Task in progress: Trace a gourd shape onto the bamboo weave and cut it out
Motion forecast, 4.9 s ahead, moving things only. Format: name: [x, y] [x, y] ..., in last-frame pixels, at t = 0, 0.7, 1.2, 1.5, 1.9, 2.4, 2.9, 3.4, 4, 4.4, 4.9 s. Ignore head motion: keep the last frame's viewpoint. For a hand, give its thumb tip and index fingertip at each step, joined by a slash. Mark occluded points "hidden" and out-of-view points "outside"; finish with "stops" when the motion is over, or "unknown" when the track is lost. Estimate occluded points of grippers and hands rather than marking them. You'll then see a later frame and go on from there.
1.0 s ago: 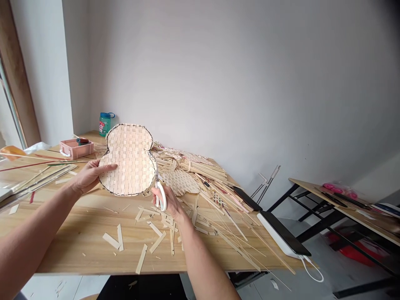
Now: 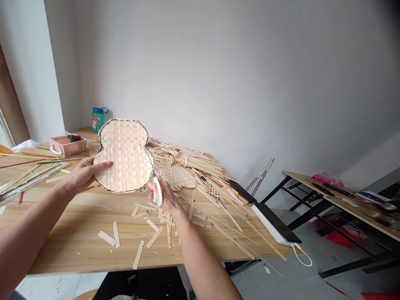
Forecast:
gourd-shaped bamboo weave: [124, 157] [123, 158] [122, 158] [120, 158] [121, 160] [123, 162] [122, 161] [122, 161] [123, 163] [125, 166] [124, 166]
left hand: [113, 164]/[113, 158] [114, 165]/[114, 160] [112, 164]/[112, 160] [110, 163]/[110, 160] [111, 165]/[110, 162] [112, 167]/[112, 165] stops
right hand: [148, 182]/[154, 196] [150, 188]/[155, 197] [152, 192]/[156, 198] [151, 193]/[156, 197] [146, 188]/[153, 199] [147, 187]/[153, 199] [147, 187]/[154, 198] [151, 193]/[156, 197] stops

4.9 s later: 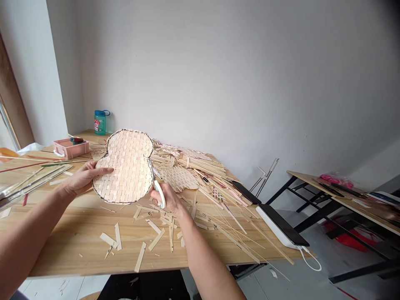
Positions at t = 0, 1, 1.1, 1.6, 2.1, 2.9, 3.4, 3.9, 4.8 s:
gourd-shaped bamboo weave: [126, 167] [129, 170] [129, 168] [128, 164] [136, 169] [138, 170] [142, 172] [144, 173] [139, 170]
white-handled scissors: [156, 182] [157, 190] [158, 189] [158, 181] [163, 190] [165, 193] hidden hidden [167, 187]
left hand: [114, 171]/[113, 168] [118, 173]/[117, 169] [117, 172]/[116, 169] [118, 169]/[117, 165] [126, 175]/[126, 169] [128, 175]/[126, 173] [132, 178]/[131, 174] [134, 179]/[133, 175] [129, 178]/[128, 173]
right hand: [151, 194]/[154, 196] [147, 195]/[156, 199] [147, 193]/[155, 199] [149, 186]/[153, 192] [152, 182]/[148, 188] [154, 179]/[153, 189] unknown

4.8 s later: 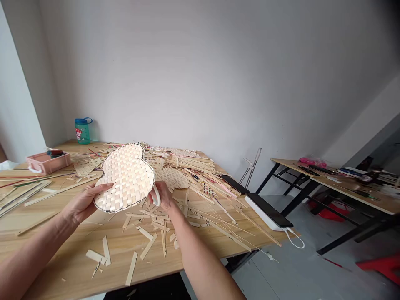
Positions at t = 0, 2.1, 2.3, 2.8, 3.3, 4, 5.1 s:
gourd-shaped bamboo weave: [126, 178] [128, 178] [127, 178] [126, 178] [121, 174] [118, 193] [118, 191]
white-handled scissors: [156, 192] hidden [151, 196] [150, 198] [151, 183] [159, 173] [152, 182]
left hand: [115, 188]/[114, 182] [116, 189]/[117, 184] [116, 188]/[115, 183] [115, 187]/[115, 182] [111, 183]/[111, 178] [108, 189]/[99, 188] [107, 189]/[100, 184]

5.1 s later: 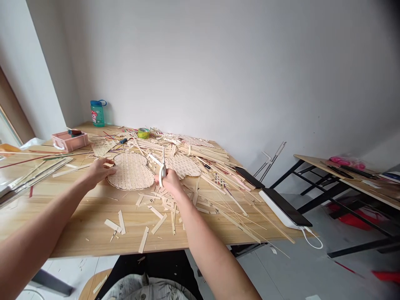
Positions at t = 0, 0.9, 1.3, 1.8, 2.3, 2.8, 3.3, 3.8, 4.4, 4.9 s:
gourd-shaped bamboo weave: [131, 172] [139, 166] [134, 169] [153, 177] [150, 167] [147, 168] [140, 162] [139, 162] [134, 158] [131, 157]
white-handled scissors: [163, 166] [171, 159] [170, 159] [180, 154] [184, 156] [180, 155] [178, 158] [174, 160] [165, 163] [161, 163]
left hand: [121, 169]/[114, 164] [119, 158]/[118, 153] [118, 158]/[114, 158] [129, 182]/[138, 177] [126, 159]/[121, 142] [138, 170]/[139, 168] [131, 166]/[133, 163] [128, 164]/[131, 162] [125, 161]/[126, 162] [123, 159]/[124, 158]
right hand: [154, 177]/[158, 176] [158, 170]/[165, 168] [159, 166]/[164, 168] [175, 154]/[170, 162] [172, 161]/[176, 160] [167, 161]/[173, 160] [170, 159]/[172, 161] [166, 161]/[167, 165] [158, 165]/[166, 176] [155, 166]/[165, 177]

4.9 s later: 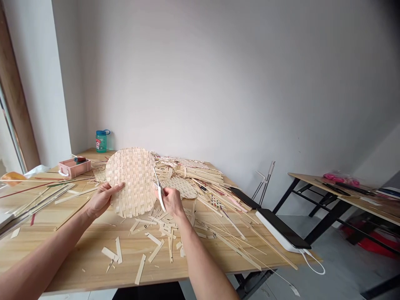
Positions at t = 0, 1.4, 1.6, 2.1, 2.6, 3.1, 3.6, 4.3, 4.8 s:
gourd-shaped bamboo weave: [132, 182] [131, 181] [129, 182] [131, 181] [131, 181] [124, 176] [115, 171] stops
white-handled scissors: [159, 187] [161, 190] [158, 190] [160, 189] [159, 189] [158, 190] [150, 196] stops
left hand: [125, 184]/[125, 182] [124, 184]/[125, 183] [124, 185]/[125, 183] [124, 184]/[124, 182] [124, 184]/[124, 181] [118, 179]/[116, 174] [109, 173]/[108, 168] [112, 175]/[111, 169] [111, 175]/[111, 170]
right hand: [153, 190]/[162, 201] [151, 192]/[158, 201] [150, 194]/[157, 203] [152, 193]/[157, 201] [153, 191]/[156, 201] [151, 193]/[156, 201] [142, 195]/[144, 209] stops

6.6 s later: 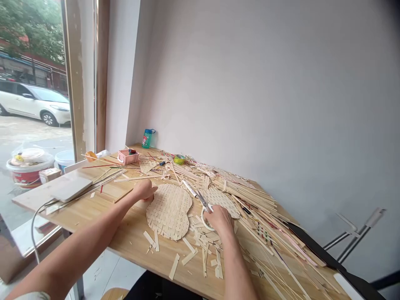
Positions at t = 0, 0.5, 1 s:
white-handled scissors: [204, 205] [202, 208] [225, 232]
right hand: [208, 213]/[209, 215] [205, 214]/[207, 217] [229, 237]/[231, 248]

